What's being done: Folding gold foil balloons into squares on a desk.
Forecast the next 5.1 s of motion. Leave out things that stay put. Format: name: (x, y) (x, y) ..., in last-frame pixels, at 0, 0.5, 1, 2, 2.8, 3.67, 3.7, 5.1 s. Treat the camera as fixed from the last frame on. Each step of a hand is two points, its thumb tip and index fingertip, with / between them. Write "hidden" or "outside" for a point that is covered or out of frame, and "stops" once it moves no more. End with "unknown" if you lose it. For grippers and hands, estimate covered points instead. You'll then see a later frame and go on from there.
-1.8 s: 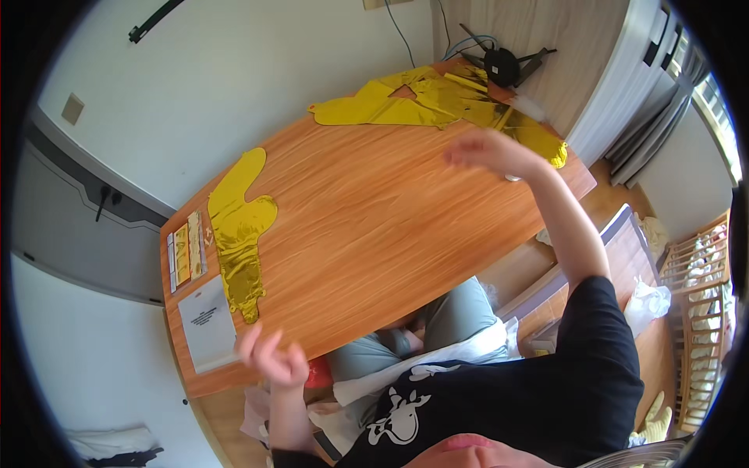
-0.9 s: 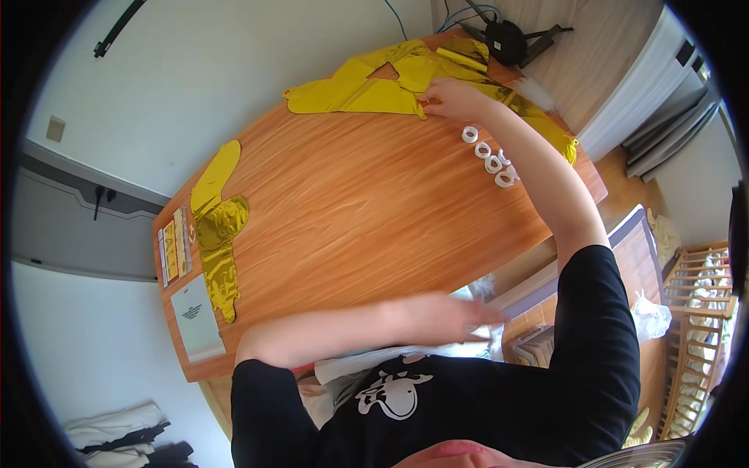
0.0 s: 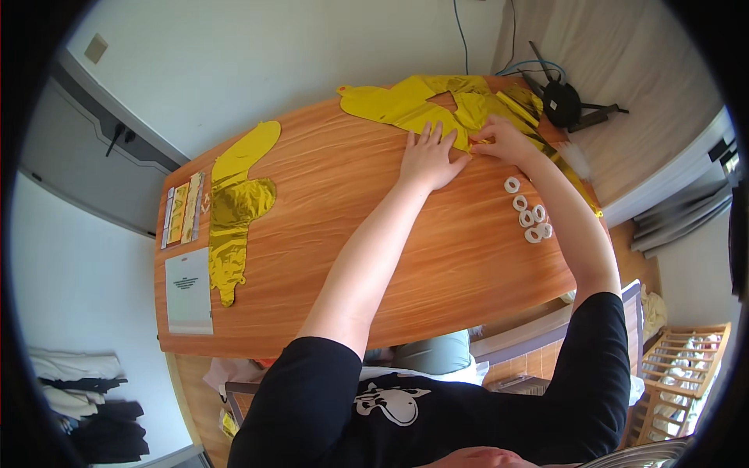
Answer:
gold foil letter A balloon: (424, 108) (424, 108) (424, 108) (427, 109) (425, 105) (428, 108) (428, 107) (415, 68)
right hand: (475, 150)/(474, 140) (475, 150)/(473, 141) (473, 147)/(473, 141) (474, 149)/(476, 142) (467, 125)/(470, 126) (477, 126)/(479, 123) (478, 128)/(479, 123) (471, 19)/(481, 20)

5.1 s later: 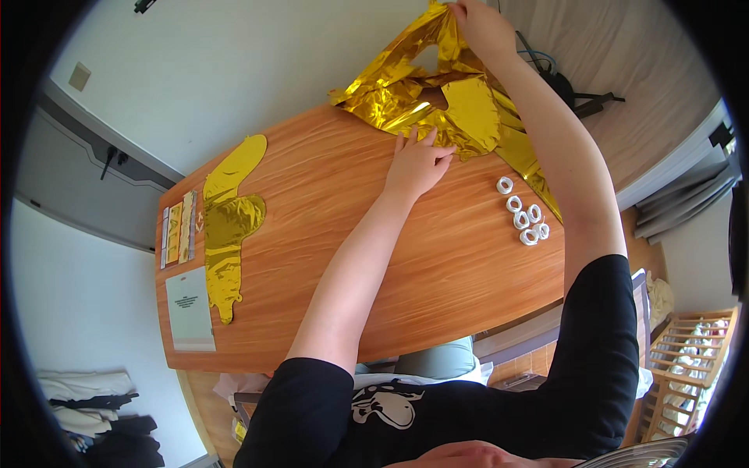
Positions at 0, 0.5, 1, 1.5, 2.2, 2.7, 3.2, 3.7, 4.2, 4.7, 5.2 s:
gold foil letter A balloon: (400, 68) (412, 57) (411, 47) (442, 4) (527, 10) (622, 78) (572, 393) (542, 331) (367, 344) (330, 289) (325, 272)
left hand: (450, 157)/(455, 150) (451, 156)/(455, 148) (450, 153)/(445, 135) (449, 155)/(440, 134) (444, 141)/(411, 112) (391, 120)/(374, 107) (522, 321)/(529, 222) (427, 422)/(442, 391) (318, 367)/(283, 321) (286, 293)/(273, 262) (241, 317)/(202, 299)
right hand: (453, 12)/(464, 13) outside outside outside unknown

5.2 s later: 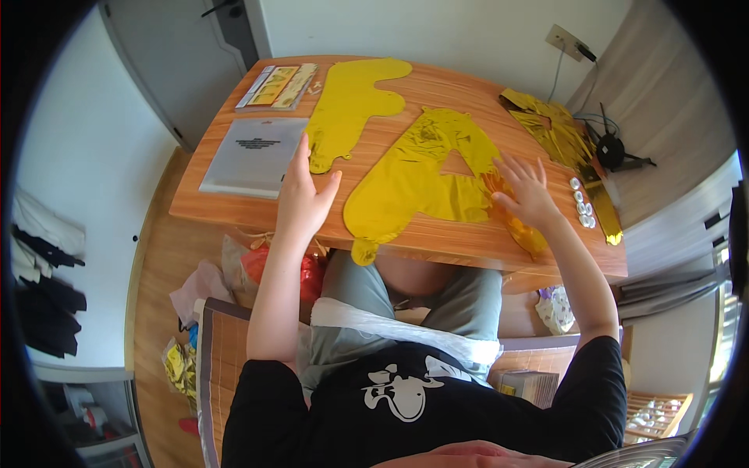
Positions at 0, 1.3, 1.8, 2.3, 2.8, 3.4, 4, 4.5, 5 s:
gold foil letter A balloon: (431, 181) (423, 173) (423, 173) (423, 173) (423, 173) (423, 173) (432, 169) (421, 154) (418, 150)
gold foil letter F balloon: (351, 105) (350, 101) (348, 103) (366, 89) (519, 57) (515, 177) (498, 196) (471, 180) (465, 171)
left hand: (338, 175)/(308, 135) (334, 173)/(314, 137) (334, 172)/(326, 154) (332, 172)/(325, 155) (330, 171)/(325, 158) (332, 167)/(327, 150) (403, 202)/(405, 170) (397, 193)/(408, 167) (397, 176)/(403, 157)
right hand: (494, 192)/(496, 159) (330, 153)/(335, 150) (325, 116)/(340, 114) (382, 80)/(391, 88) (572, 56)/(572, 59) (499, 227)/(479, 212) (477, 281)/(468, 247) (453, 234)/(460, 200) (455, 219)/(461, 194)

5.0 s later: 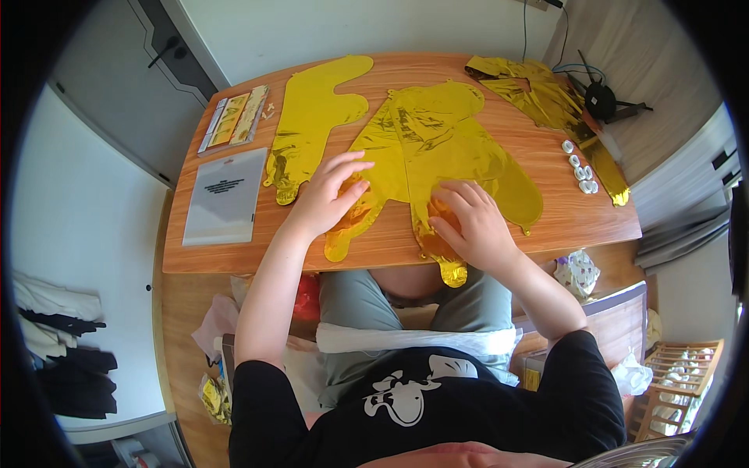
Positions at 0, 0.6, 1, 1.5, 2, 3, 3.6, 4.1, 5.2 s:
gold foil letter L balloon: (598, 158) (598, 158) (598, 158) (598, 158) (598, 158) (594, 147) (594, 148) (594, 144) (591, 142)
left hand: (365, 189)/(369, 166) (364, 189)/(365, 174) (362, 191)/(364, 177) (405, 175)/(415, 156) (607, 192)/(609, 184) (605, 185)/(604, 181) (604, 175)/(595, 176) (605, 182)/(599, 181) (607, 178)/(597, 174)
right hand: (437, 221)/(439, 192) (443, 229)/(442, 206) (445, 229)/(442, 205) (613, 196)/(613, 190) (612, 200)/(613, 193) (614, 188)/(613, 190) (605, 198)/(606, 193) (609, 182)/(609, 183) (606, 186)/(608, 183)

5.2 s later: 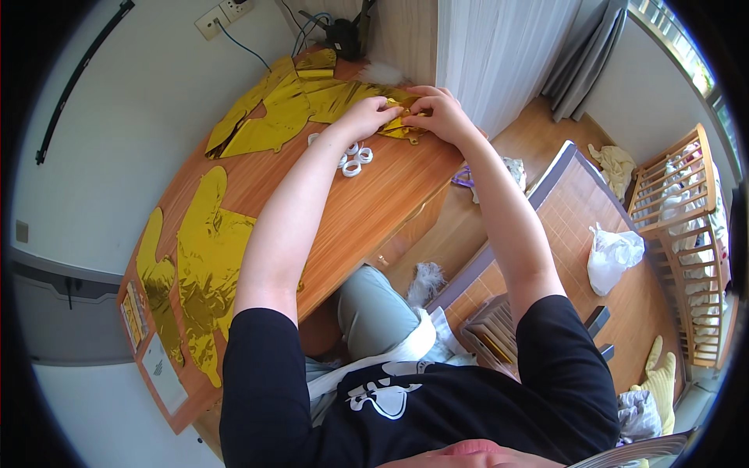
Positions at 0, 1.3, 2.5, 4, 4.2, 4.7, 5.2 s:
gold foil letter L balloon: (355, 97) (313, 12) (233, 377) (235, 250) (228, 261) (225, 271) (227, 274)
left hand: (403, 112)/(394, 114) (407, 135)/(374, 104) (281, 409)/(272, 374) (209, 271)/(196, 250) (208, 287)/(191, 265) (212, 287)/(200, 267) (213, 285)/(199, 264)
right hand: (406, 121)/(410, 113) outside (363, 440)/(321, 420) (239, 182)/(237, 169) (229, 234)/(223, 217) (238, 266)/(226, 248) (241, 269)/(228, 250)

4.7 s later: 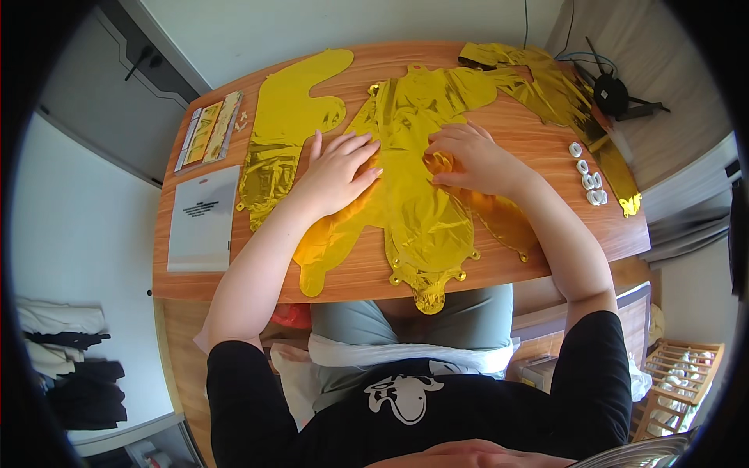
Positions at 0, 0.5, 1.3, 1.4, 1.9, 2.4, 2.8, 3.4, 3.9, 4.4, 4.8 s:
left hand: (379, 174)/(372, 143) (378, 173)/(373, 140) (381, 173)/(376, 128) (381, 174)/(377, 129) (379, 178)/(371, 130) (379, 178)/(370, 138) (389, 203)/(399, 165) (385, 187)/(393, 152) (378, 184)/(391, 146) (352, 156)/(352, 127) (355, 159)/(350, 131)
right hand: (438, 181)/(434, 154) (443, 186)/(439, 157) (438, 190)/(431, 160) (439, 187)/(433, 159) (478, 179)/(473, 164) (473, 181)/(469, 165) stops

